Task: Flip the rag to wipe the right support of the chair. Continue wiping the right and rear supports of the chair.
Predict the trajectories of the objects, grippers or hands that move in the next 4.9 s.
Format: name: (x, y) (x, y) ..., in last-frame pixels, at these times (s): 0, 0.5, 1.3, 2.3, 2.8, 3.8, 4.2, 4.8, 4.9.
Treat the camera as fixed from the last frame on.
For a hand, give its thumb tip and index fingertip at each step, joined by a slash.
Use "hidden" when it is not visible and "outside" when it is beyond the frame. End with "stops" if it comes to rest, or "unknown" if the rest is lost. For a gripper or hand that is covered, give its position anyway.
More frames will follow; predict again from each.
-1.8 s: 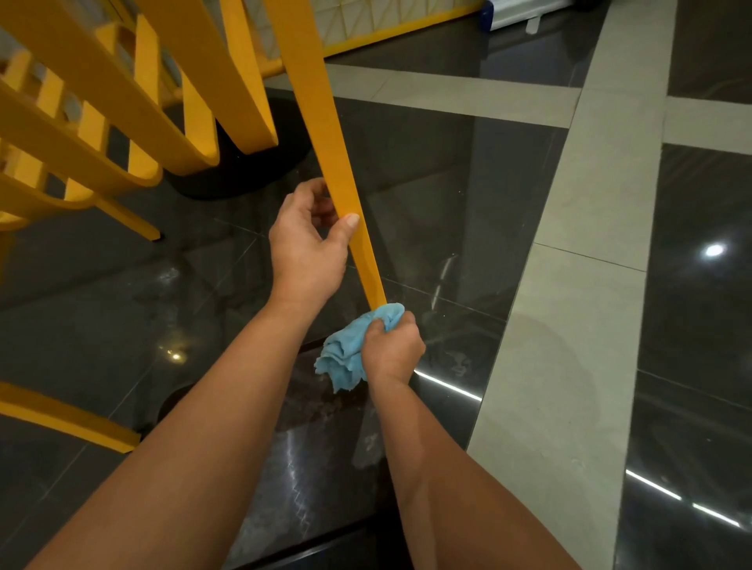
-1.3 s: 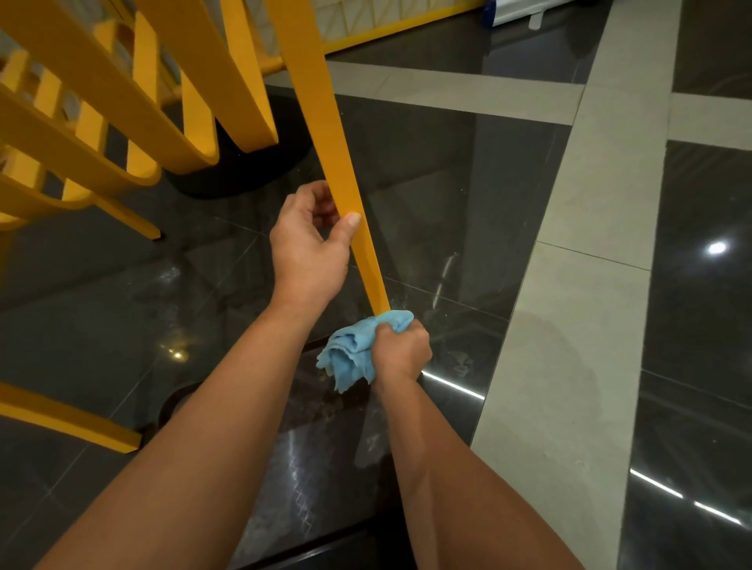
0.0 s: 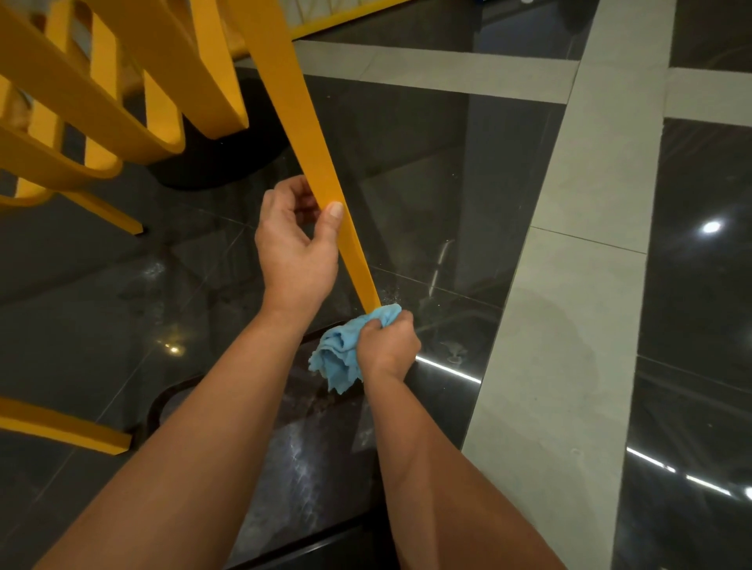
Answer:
light blue cleaning rag: (347, 348) (349, 351) (361, 364) (371, 362) (371, 363) (382, 358) (389, 355) (413, 298) (425, 282)
left hand: (333, 202)/(319, 183) (333, 201)/(320, 184) (335, 201)/(319, 184) (334, 202)/(319, 186) (334, 202)/(318, 186) (335, 205)/(319, 183) (336, 215)/(318, 183) (397, 220)/(379, 233) (412, 212)/(392, 214)
right hand: (382, 317)/(389, 314) (385, 324)/(392, 321) (393, 342)/(396, 340) (398, 350)/(399, 352) (394, 346)/(393, 349) (399, 329)/(387, 331) (397, 333)/(383, 330) (396, 254)/(367, 244) (404, 233)/(375, 226)

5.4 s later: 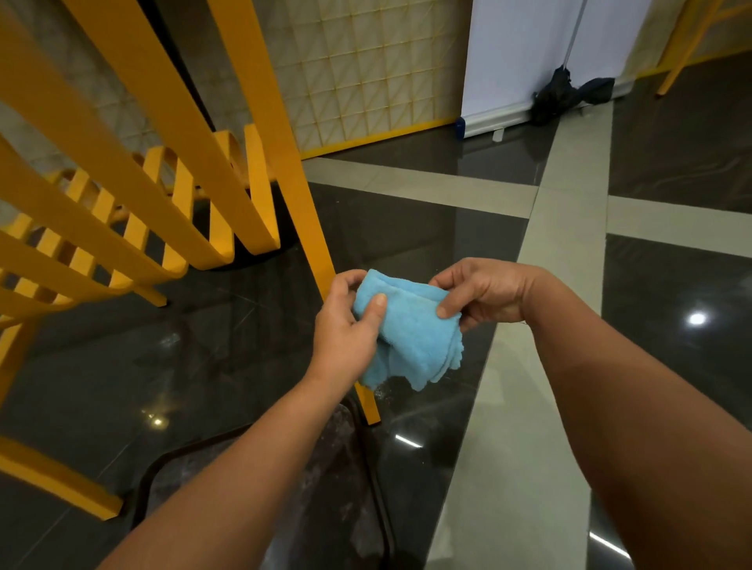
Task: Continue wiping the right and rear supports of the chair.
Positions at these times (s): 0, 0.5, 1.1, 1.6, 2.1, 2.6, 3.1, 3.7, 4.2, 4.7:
light blue cleaning rag: (410, 330) (388, 317) (420, 302) (411, 292) (416, 280) (372, 275) (353, 271) (345, 273) (339, 273) (339, 272)
left hand: (382, 292)/(373, 275) (354, 294)/(350, 285) (383, 281)/(378, 288) (371, 264)/(371, 261) (380, 286)/(372, 279) (329, 243)/(301, 232) (339, 248)/(323, 240) (347, 248)/(328, 257) (337, 284)/(296, 246) (345, 305)/(325, 255)
right hand: (435, 315)/(418, 312) (397, 272)/(390, 271) (422, 255)/(429, 255) (432, 282)/(409, 284) (422, 246)/(404, 250) (359, 266)/(347, 255) (343, 278)/(327, 259) (356, 284)/(336, 279) (342, 299)/(322, 277) (345, 294)/(324, 274)

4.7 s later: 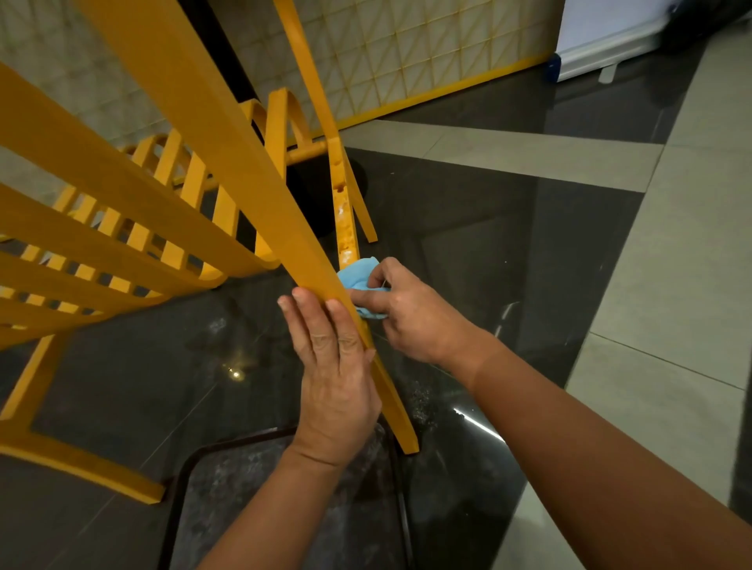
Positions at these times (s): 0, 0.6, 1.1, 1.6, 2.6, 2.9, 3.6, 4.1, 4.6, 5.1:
light blue cleaning rag: (364, 287) (367, 287) (360, 275) (355, 266) (354, 260) (353, 259) (352, 252) (361, 248) (354, 237) (344, 245)
left hand: (364, 339)/(323, 290) (362, 337)/(325, 289) (365, 343)/(326, 290) (361, 341)/(343, 283) (364, 342)/(342, 276) (364, 340)/(344, 275) (355, 337)/(345, 279) (339, 338)/(338, 277) (345, 340)/(339, 274) (382, 319)/(360, 268)
right hand: (372, 316)/(346, 290) (382, 313)/(355, 302) (364, 315)/(337, 290) (362, 317)/(336, 278) (359, 302)/(332, 268) (360, 296)/(331, 257) (359, 297)/(328, 263) (359, 298)/(336, 263) (359, 288)/(334, 250) (356, 284)/(331, 243)

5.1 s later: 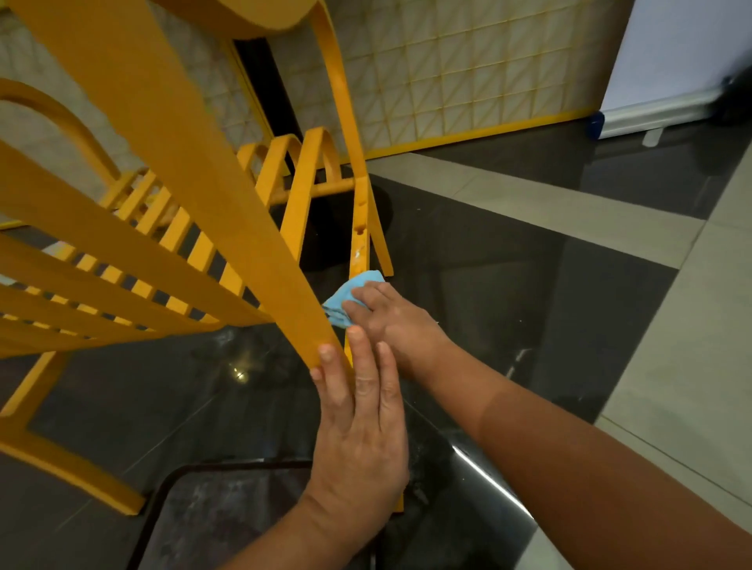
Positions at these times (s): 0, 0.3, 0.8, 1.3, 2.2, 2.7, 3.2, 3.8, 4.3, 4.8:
light blue cleaning rag: (351, 297) (352, 292) (353, 293) (352, 293) (350, 286) (350, 281) (347, 280) (352, 275) (350, 273) (353, 266)
left hand: (373, 393)/(359, 337) (386, 387)/(364, 335) (417, 379)/(389, 324) (386, 369)/(364, 321) (388, 374)/(364, 331) (391, 370)/(367, 332) (384, 370)/(362, 354) (386, 373)/(364, 355) (391, 366)/(367, 366) (400, 353)/(361, 305)
right hand: (357, 338)/(339, 292) (363, 331)/(340, 289) (377, 325)/(344, 290) (371, 330)/(344, 290) (365, 314)/(336, 283) (356, 302)/(339, 278) (359, 309)/(336, 282) (362, 299)/(336, 273) (355, 303)/(332, 275) (378, 291)/(339, 260)

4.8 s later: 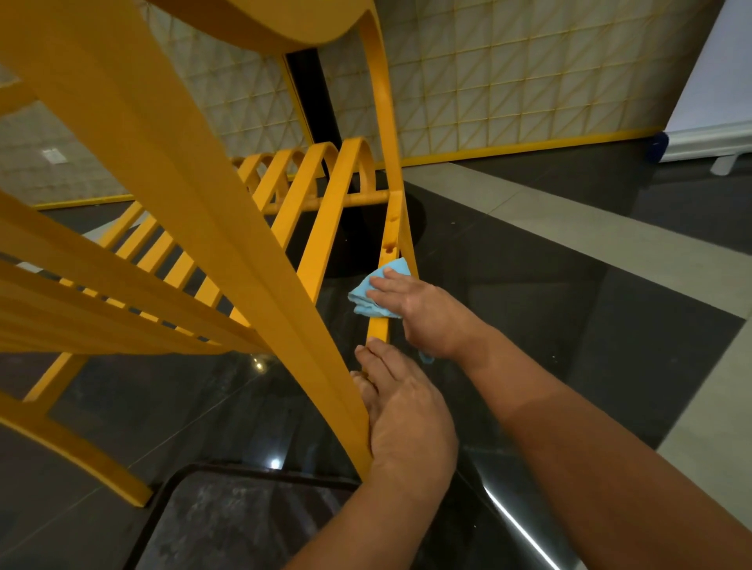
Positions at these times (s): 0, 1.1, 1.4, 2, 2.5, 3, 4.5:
light blue cleaning rag: (378, 289) (377, 277) (378, 271) (376, 273) (378, 263) (379, 261) (381, 249)
left hand: (419, 392)/(383, 335) (436, 416)/(381, 370) (432, 398)/(383, 333) (426, 386)/(382, 331) (430, 382)/(383, 331) (429, 379)/(385, 334) (431, 369)/(383, 325)
right hand: (402, 318)/(365, 281) (385, 301)/(373, 273) (388, 299)/(370, 263) (382, 299)/(367, 267) (378, 278)/(371, 257) (376, 275)/(370, 257) (379, 265)/(379, 261)

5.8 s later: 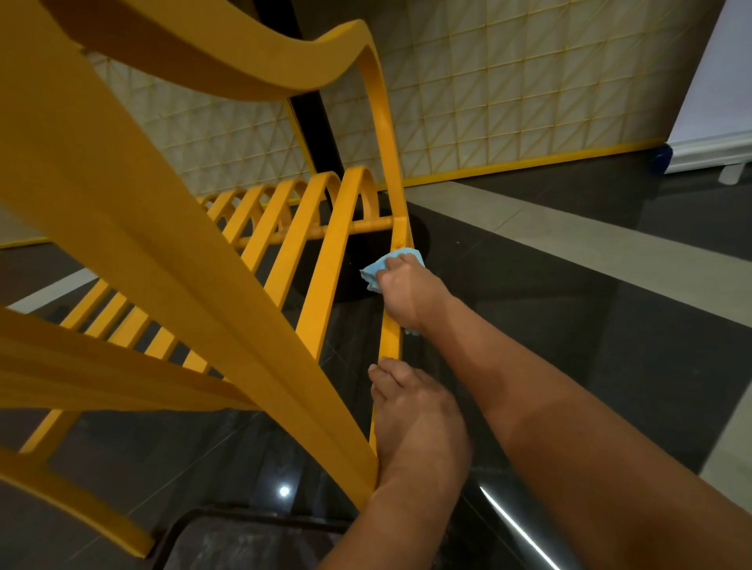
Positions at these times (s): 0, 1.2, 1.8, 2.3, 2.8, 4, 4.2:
light blue cleaning rag: (388, 269) (389, 267) (391, 260) (392, 258) (386, 259) (387, 245) (391, 238)
left hand: (440, 407)/(393, 359) (447, 403)/(387, 350) (457, 413)/(387, 360) (450, 404)/(389, 348) stops
right hand: (389, 283)/(387, 282) (387, 282)/(383, 266) (379, 281)/(383, 268) (372, 279)/(379, 267) (395, 264)/(393, 252) (383, 271)/(381, 252) (384, 263)/(385, 245)

